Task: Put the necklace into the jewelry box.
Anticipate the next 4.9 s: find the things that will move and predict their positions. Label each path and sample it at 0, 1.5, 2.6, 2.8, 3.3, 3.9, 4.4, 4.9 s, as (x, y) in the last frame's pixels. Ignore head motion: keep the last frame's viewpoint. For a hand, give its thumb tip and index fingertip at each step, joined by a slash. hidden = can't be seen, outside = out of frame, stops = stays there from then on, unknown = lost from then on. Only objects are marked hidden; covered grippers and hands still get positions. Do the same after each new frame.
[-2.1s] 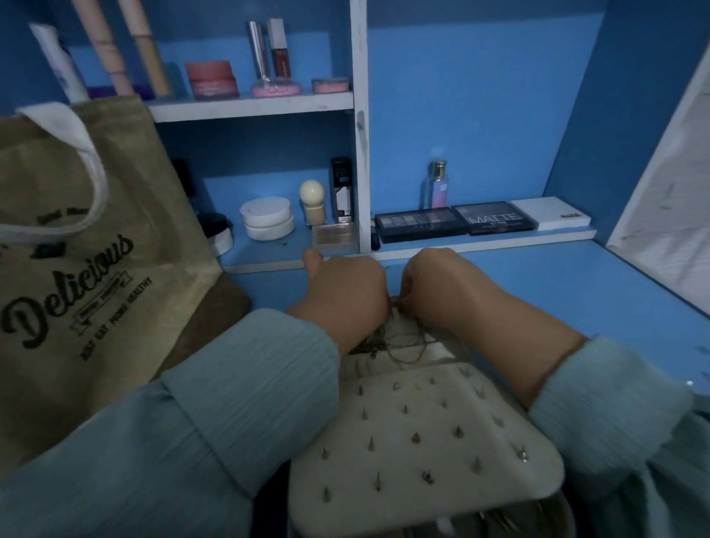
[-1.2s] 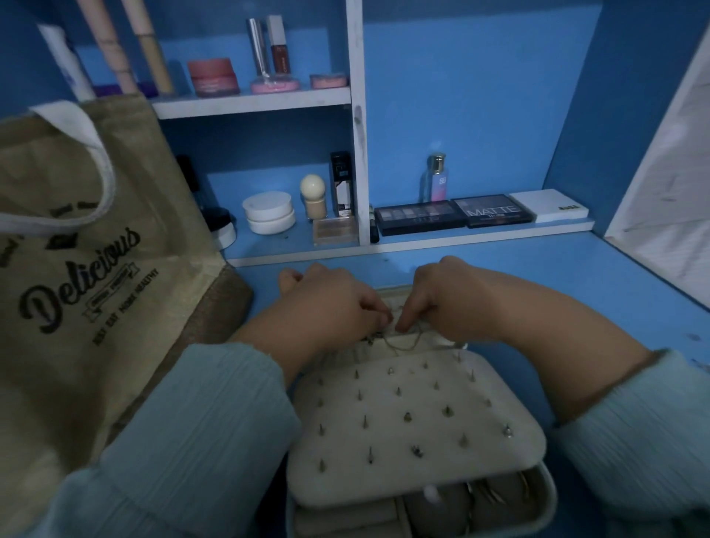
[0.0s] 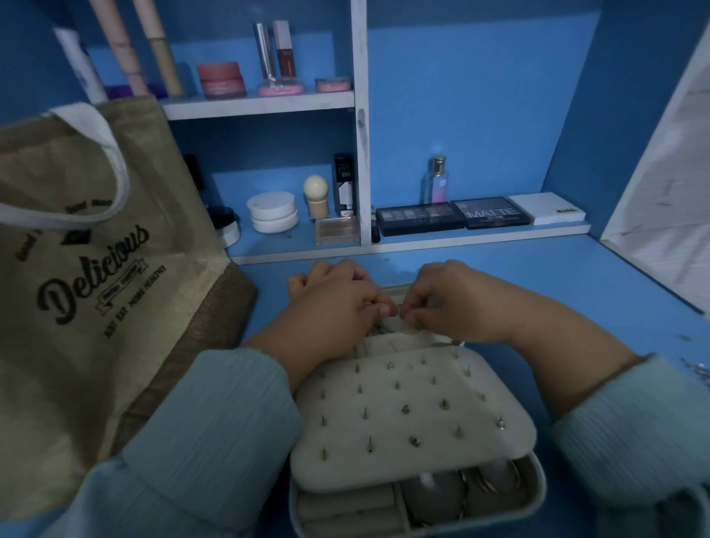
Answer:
left hand: (392, 295)/(399, 301) (379, 271)/(387, 327) (381, 273)/(387, 321) (383, 276)/(384, 312) (466, 286)/(468, 305) outside outside/(709, 364) outside
right hand: (399, 312)/(398, 317) (438, 308)/(413, 323) (430, 307)/(395, 328) (427, 309)/(395, 328) (499, 296)/(508, 302) outside outside outside

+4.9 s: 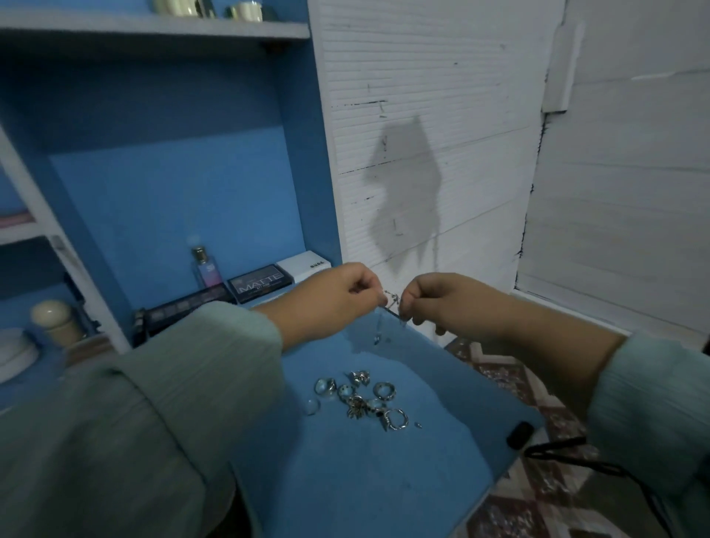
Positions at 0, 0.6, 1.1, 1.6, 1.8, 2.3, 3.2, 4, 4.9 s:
silver necklace with round dark pendant: (386, 316) (343, 316) (295, 317) (252, 326) (251, 310) (217, 325) (190, 375) (128, 421) (124, 357)
left hand: (391, 290)/(386, 296) (321, 256)/(322, 251) (144, 217)/(147, 176) (78, 218)/(71, 148) (108, 251)/(120, 190) (52, 275)/(81, 233) (162, 335)/(178, 245) (89, 351)/(113, 250) (98, 337)/(128, 324)
right hand: (397, 301)/(397, 311) (370, 250)/(365, 265) (334, 283)/(349, 285) (277, 318)/(272, 337) (285, 275)/(277, 292) (262, 256)/(246, 279) (188, 306)/(171, 322) (106, 366)/(108, 378) (134, 304)/(123, 317)

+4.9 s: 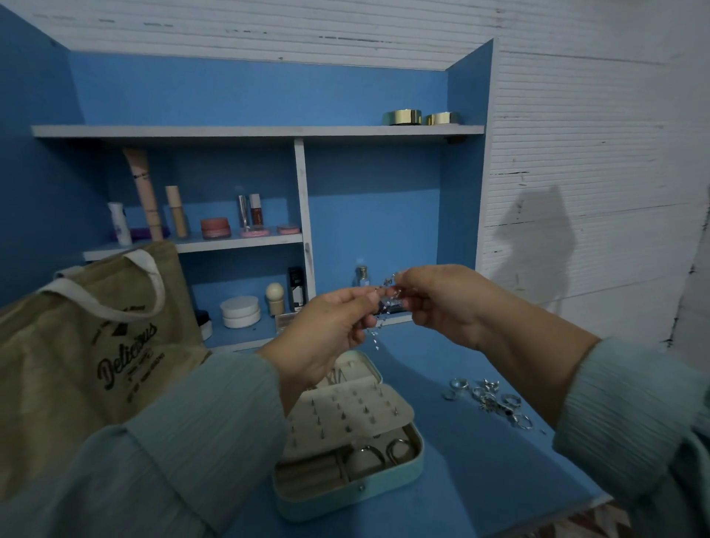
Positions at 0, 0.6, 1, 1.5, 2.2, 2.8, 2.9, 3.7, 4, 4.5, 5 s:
silver necklace with round dark pendant: (384, 308) (349, 346) (346, 365) (342, 375) (346, 378) (351, 378) (351, 378) (351, 372) (348, 367) (346, 372) (346, 372)
left hand: (376, 294)/(388, 292) (339, 337)/(343, 339) (334, 361)/(343, 356) (342, 357)/(345, 365) (350, 365)/(340, 363) (353, 367)/(338, 374) (354, 365)/(340, 376) (352, 373)/(351, 377) (345, 372)/(353, 378) (346, 425)/(340, 404) (328, 428)/(338, 401)
right hand: (392, 282)/(391, 286) (357, 330)/(359, 334) (357, 353)/(360, 359) (351, 351)/(348, 353) (349, 354)/(349, 358) (357, 357)/(360, 360) (357, 357)/(359, 361) (361, 368)/(352, 380) (362, 367)/(350, 379) (379, 418)/(362, 399) (384, 412)/(367, 393)

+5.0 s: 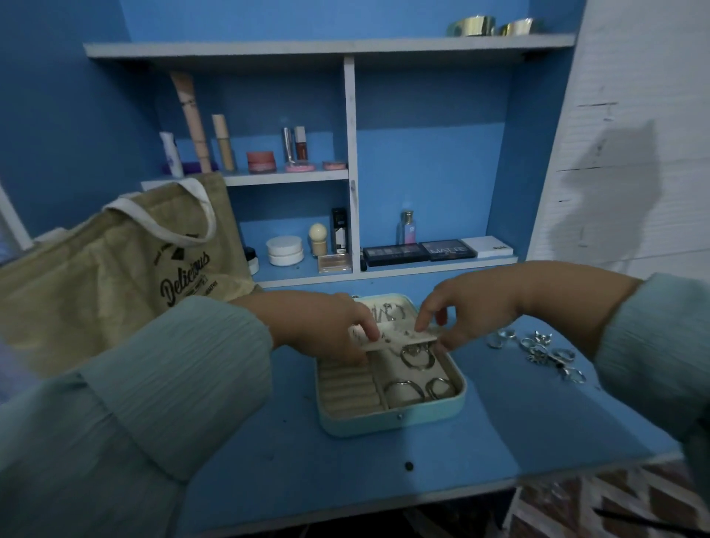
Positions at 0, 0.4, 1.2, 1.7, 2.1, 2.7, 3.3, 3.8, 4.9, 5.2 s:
silver ring with black stone: (507, 334) (507, 334) (507, 334) (507, 334) (507, 334) (507, 334) (510, 334) hidden (330, 354) (328, 352)
ornate silver ring: (541, 337) (541, 337) (541, 337) (541, 337) (541, 337) (541, 337) (540, 338) (532, 311) (358, 338) (352, 349)
left hand: (371, 359)/(381, 336) (349, 271)/(354, 277) (333, 296)/(335, 306) (334, 300)/(332, 310) (391, 292)/(387, 313) (507, 330)/(507, 327) (512, 329)/(500, 335) (498, 300)/(481, 312) (330, 351)/(331, 359) (326, 347)/(328, 353)
right hand: (428, 350)/(410, 331) (407, 263)/(400, 266) (388, 291)/(387, 294) (389, 291)/(386, 293) (429, 304)/(428, 308) (554, 331)/(541, 328) (542, 340)/(539, 337) (529, 315)/(532, 319) (355, 339)/(360, 347) (351, 349)/(353, 357)

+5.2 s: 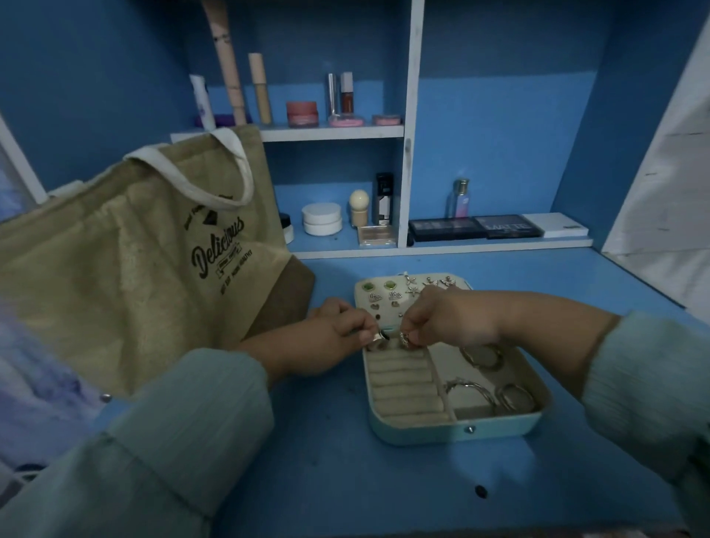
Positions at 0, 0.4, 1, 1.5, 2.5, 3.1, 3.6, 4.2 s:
silver ring with flower charm: (623, 354) (623, 354) (623, 354) (623, 354) (623, 354) (623, 354) (633, 356) (585, 327)
small silver ring: (656, 376) (656, 376) (656, 376) (656, 376) (656, 376) (656, 376) (656, 376) (652, 324)
left hand: (374, 334)/(378, 342) (376, 341)/(389, 329) (389, 339)/(403, 324) (388, 342)/(396, 330) (382, 325)/(391, 320) (576, 338)/(562, 339) (647, 361)/(646, 347) (602, 317)/(600, 316)
right hand: (404, 339)/(408, 349) (394, 341)/(398, 345) (402, 339)/(387, 328) (400, 344)/(391, 331) (406, 339)/(395, 331) (651, 354)/(646, 357) (695, 373)/(660, 356) (656, 324)/(660, 330)

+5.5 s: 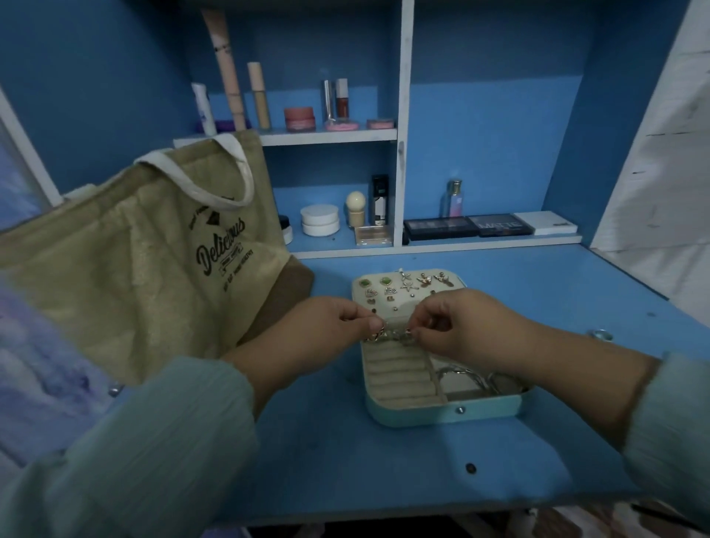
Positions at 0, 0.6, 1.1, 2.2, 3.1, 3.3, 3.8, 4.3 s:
silver ring with flower charm: (379, 329) (380, 348) (380, 359) (381, 358) hidden hidden hidden (378, 361)
small silver ring: (412, 332) (404, 344) (405, 348) (400, 359) stops
left hand: (384, 318)/(386, 327) (388, 333)/(388, 329) (388, 345)/(388, 344) (384, 360)/(383, 348) (385, 365)/(402, 360) (384, 365)/(402, 358) (383, 366)/(400, 358) (389, 342)/(385, 343)
right hand: (407, 331)/(405, 336) (402, 340)/(397, 341) (404, 338)/(398, 342) (406, 350)/(406, 354) (408, 354)/(406, 358) (411, 356)/(404, 358) (398, 351)/(391, 350) (404, 346)/(395, 343)

